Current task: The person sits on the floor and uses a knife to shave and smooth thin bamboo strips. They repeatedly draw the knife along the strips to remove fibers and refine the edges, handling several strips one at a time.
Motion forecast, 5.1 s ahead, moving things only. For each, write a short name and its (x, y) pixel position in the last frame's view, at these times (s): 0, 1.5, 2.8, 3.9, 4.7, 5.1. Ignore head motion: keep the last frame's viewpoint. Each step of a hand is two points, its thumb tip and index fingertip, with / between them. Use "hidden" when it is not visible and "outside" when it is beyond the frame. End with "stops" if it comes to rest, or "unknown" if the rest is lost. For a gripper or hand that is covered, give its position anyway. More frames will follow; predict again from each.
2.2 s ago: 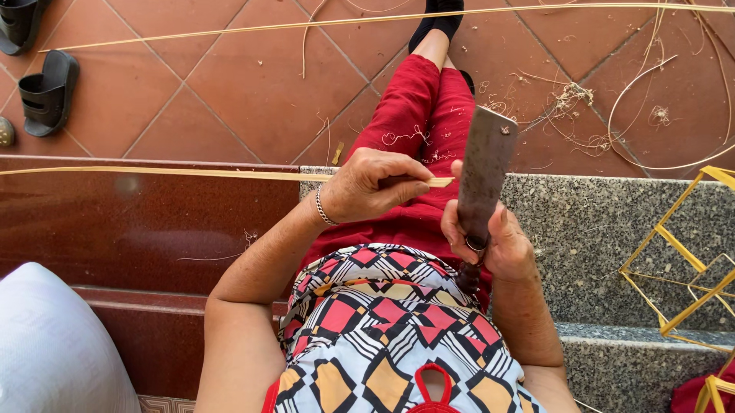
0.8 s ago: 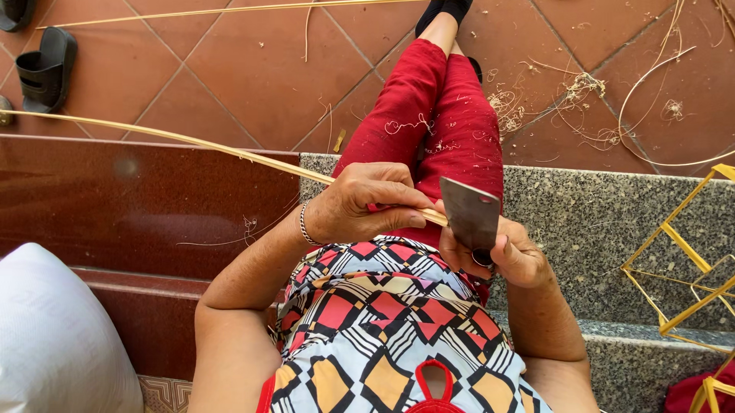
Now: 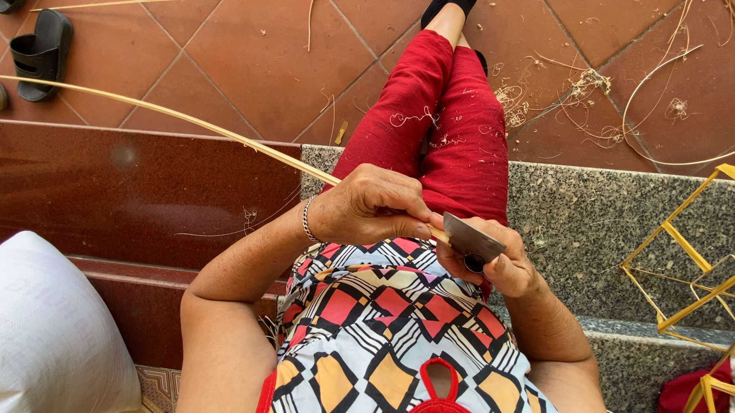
cleaver knife with wooden handle: (472, 241) (559, 257) (508, 241) (593, 254) (542, 170) (518, 163)
long bamboo strip: (235, 137) (281, 168) (276, 160) (303, 180) (289, 167) (282, 156)
left hand: (425, 238)/(435, 221) (411, 229)/(415, 218) (442, 241)/(445, 232) (417, 233)/(419, 223) (515, 227)/(561, 199) (504, 222)/(533, 191)
right hand: (493, 260)/(442, 229) (467, 252)/(454, 225) (458, 248)/(454, 224) (500, 261)/(500, 238) (493, 212)/(492, 211) (490, 207)/(483, 205)

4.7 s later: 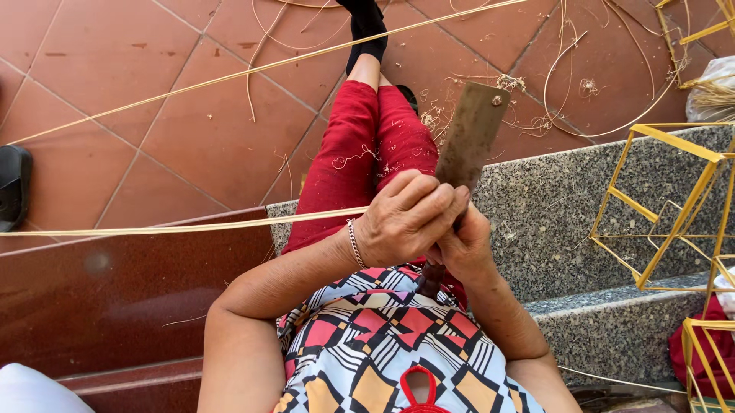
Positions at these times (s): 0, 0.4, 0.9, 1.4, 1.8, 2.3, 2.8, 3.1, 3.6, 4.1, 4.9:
cleaver knife with wooden handle: (462, 166) (444, 165) (476, 182) (483, 205) (485, 200) (489, 197) (461, 175) (441, 153) (429, 145) (442, 146) (428, 133)
long bamboo strip: (230, 225) (225, 217) (238, 224) (245, 227) (250, 227) (252, 229) (245, 223) (228, 221) (206, 231) (197, 241) (193, 218)
left hand: (446, 221)/(468, 187) (439, 219)/(450, 187) (389, 226)/(393, 201) (394, 241)/(391, 234) (391, 239)/(396, 222) (375, 242)/(377, 230) (386, 225)/(384, 195) (442, 217)/(463, 180) (445, 215)/(455, 188) (438, 207)/(442, 200) (432, 194)/(427, 190)
right hand: (433, 213)/(433, 213) (433, 209)/(428, 210) (443, 226)/(431, 193) (427, 246)/(414, 229) (439, 238)/(428, 204) (436, 241)/(423, 219) (427, 217)/(414, 206) (427, 210)/(417, 209) (423, 196)/(419, 203) (428, 184)/(427, 179) (410, 184)/(413, 161)

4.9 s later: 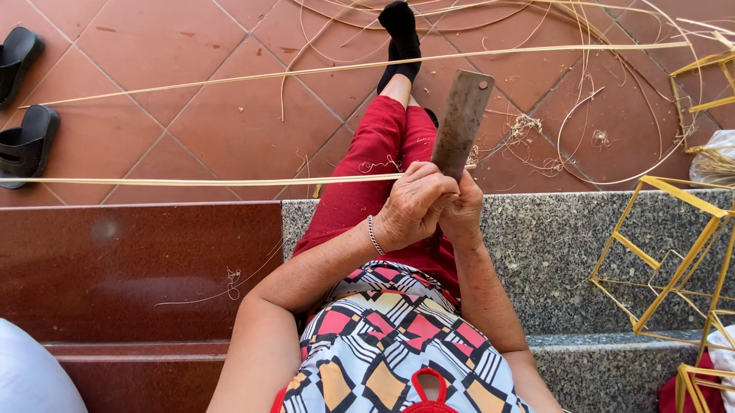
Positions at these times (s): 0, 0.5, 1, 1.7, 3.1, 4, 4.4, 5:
cleaver knife with wooden handle: (455, 143) (512, 139) (553, 200) (601, 195) (467, 145) (424, 172) (407, 175) (399, 171)
long bamboo strip: (230, 182) (255, 237) (289, 196) (294, 183) (433, 65) (432, 96) (420, 99) (399, 99)
left hand: (455, 196)/(452, 192) (407, 171)/(402, 132) (391, 172)/(385, 174) (406, 174)/(394, 174) (394, 166)/(393, 166) (396, 170)/(404, 178) (379, 174)/(383, 180) (375, 169)/(382, 180)
right hand: (431, 188)/(436, 168) (490, 160)/(480, 157) (528, 202)/(542, 194) (578, 208)/(558, 186) (437, 163)/(438, 162) (434, 193)/(443, 160) (413, 195)/(422, 167) (414, 195)/(413, 171)

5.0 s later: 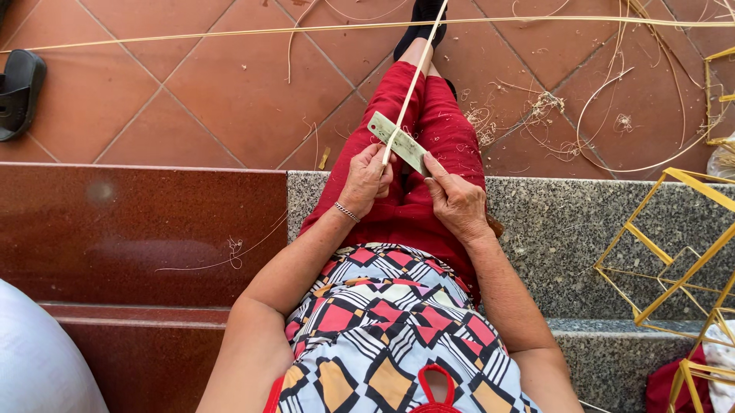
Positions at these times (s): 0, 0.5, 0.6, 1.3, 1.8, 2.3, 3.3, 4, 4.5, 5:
cleaver knife with wooden handle: (411, 153) (402, 144) (399, 140) (409, 115) (415, 90) (421, 84) (434, 92) (436, 91) (443, 109) (430, 106)
long bamboo strip: (418, 71) (402, 66) (398, 66) (419, 65) (430, 64) (430, 69) (453, 66) (447, 100) (429, 131) (458, 88)
left hand: (384, 148)/(392, 160) (381, 144)/(388, 155) (380, 143)/(385, 154) (386, 152)/(391, 162) (378, 169)/(382, 180) (368, 167)/(376, 181) (403, 150)/(404, 158) (348, 215)/(354, 222) (291, 254)/(293, 246) (415, 127)/(411, 129)
right hand: (425, 180)/(427, 154) (414, 168)/(417, 143) (411, 165)/(415, 140) (418, 136)/(423, 113) (422, 114)/(427, 91) (424, 108)/(431, 84) (441, 112)/(449, 93) (444, 112)/(452, 97) (446, 121)/(464, 113) (435, 126)/(447, 117)

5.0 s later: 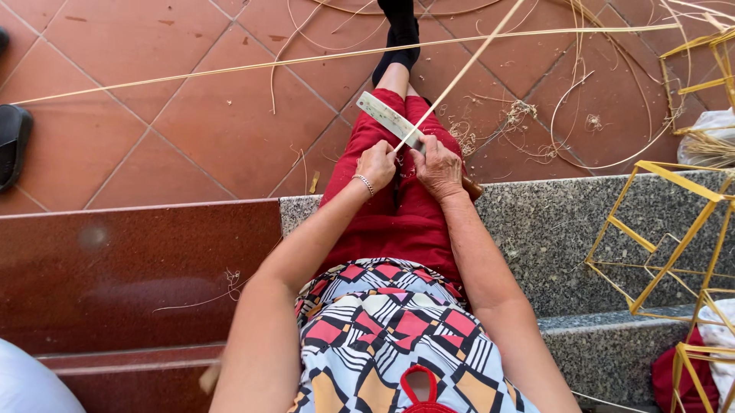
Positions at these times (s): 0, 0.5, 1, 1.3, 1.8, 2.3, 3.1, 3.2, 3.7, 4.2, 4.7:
cleaver knife with wooden handle: (404, 131) (410, 123) (445, 116) (459, 111) (468, 124) (449, 135) (525, 128) (524, 126) (595, 132) (633, 127) (595, 102)
long bamboo strip: (431, 110) (429, 118) (438, 141) (418, 154) (403, 161) (423, 159) (427, 156) (422, 155) (439, 157) (433, 150) (423, 167)
left hand: (394, 150)/(391, 152) (401, 147)/(395, 147) (363, 194)/(362, 192) (304, 220)/(305, 215) (260, 221)/(257, 204) (419, 160)/(412, 159) (308, 185)/(307, 182) (290, 188)/(290, 183) (149, 186)/(161, 183) (113, 177)/(119, 186) (302, 208)/(294, 201)
right hand: (412, 149)/(422, 139) (422, 143)/(427, 128) (458, 140)/(463, 136) (466, 135)/(476, 133) (472, 143)/(481, 132) (458, 157)/(469, 150) (524, 146)/(532, 146) (527, 144)/(536, 144) (595, 149)/(603, 151) (635, 144)/(645, 144) (589, 128)/(612, 112)

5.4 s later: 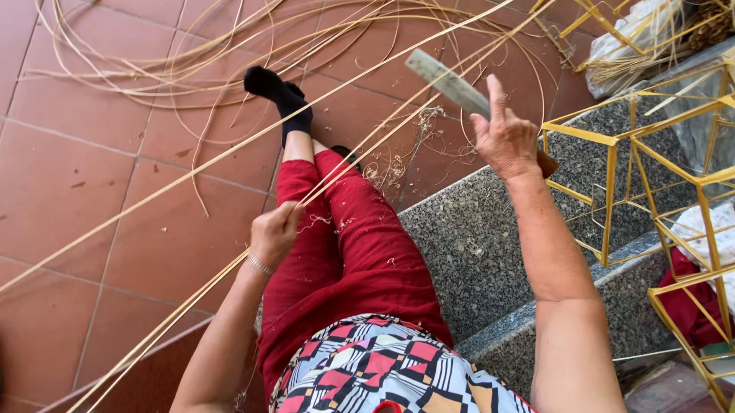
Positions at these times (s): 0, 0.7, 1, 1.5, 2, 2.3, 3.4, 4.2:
cleaver knife with wooden handle: (469, 99) (499, 41) (519, 17) (545, 75) (417, 137) (379, 140) (318, 213) (309, 261)
long bamboo strip: (327, 184) (324, 205) (325, 213) (302, 172) (304, 172) (285, 197) (296, 224) (316, 221)
thin bamboo strip: hidden hidden hidden hidden (284, 168) (179, 224) stops
left hand: (300, 209)/(299, 209) (297, 233)/(287, 237) (295, 240)/(285, 248) (303, 173)/(301, 170) (320, 162)/(319, 160) (316, 177)/(312, 167) (292, 235)/(302, 220) (297, 271)/(309, 260)
right hand: (474, 114)/(495, 75) (503, 62)/(524, 37) (525, 52)/(533, 38) (552, 81)/(525, 81) (406, 159)/(396, 145) (390, 145)/(378, 126) (325, 219)/(301, 188) (316, 262)/(300, 248)

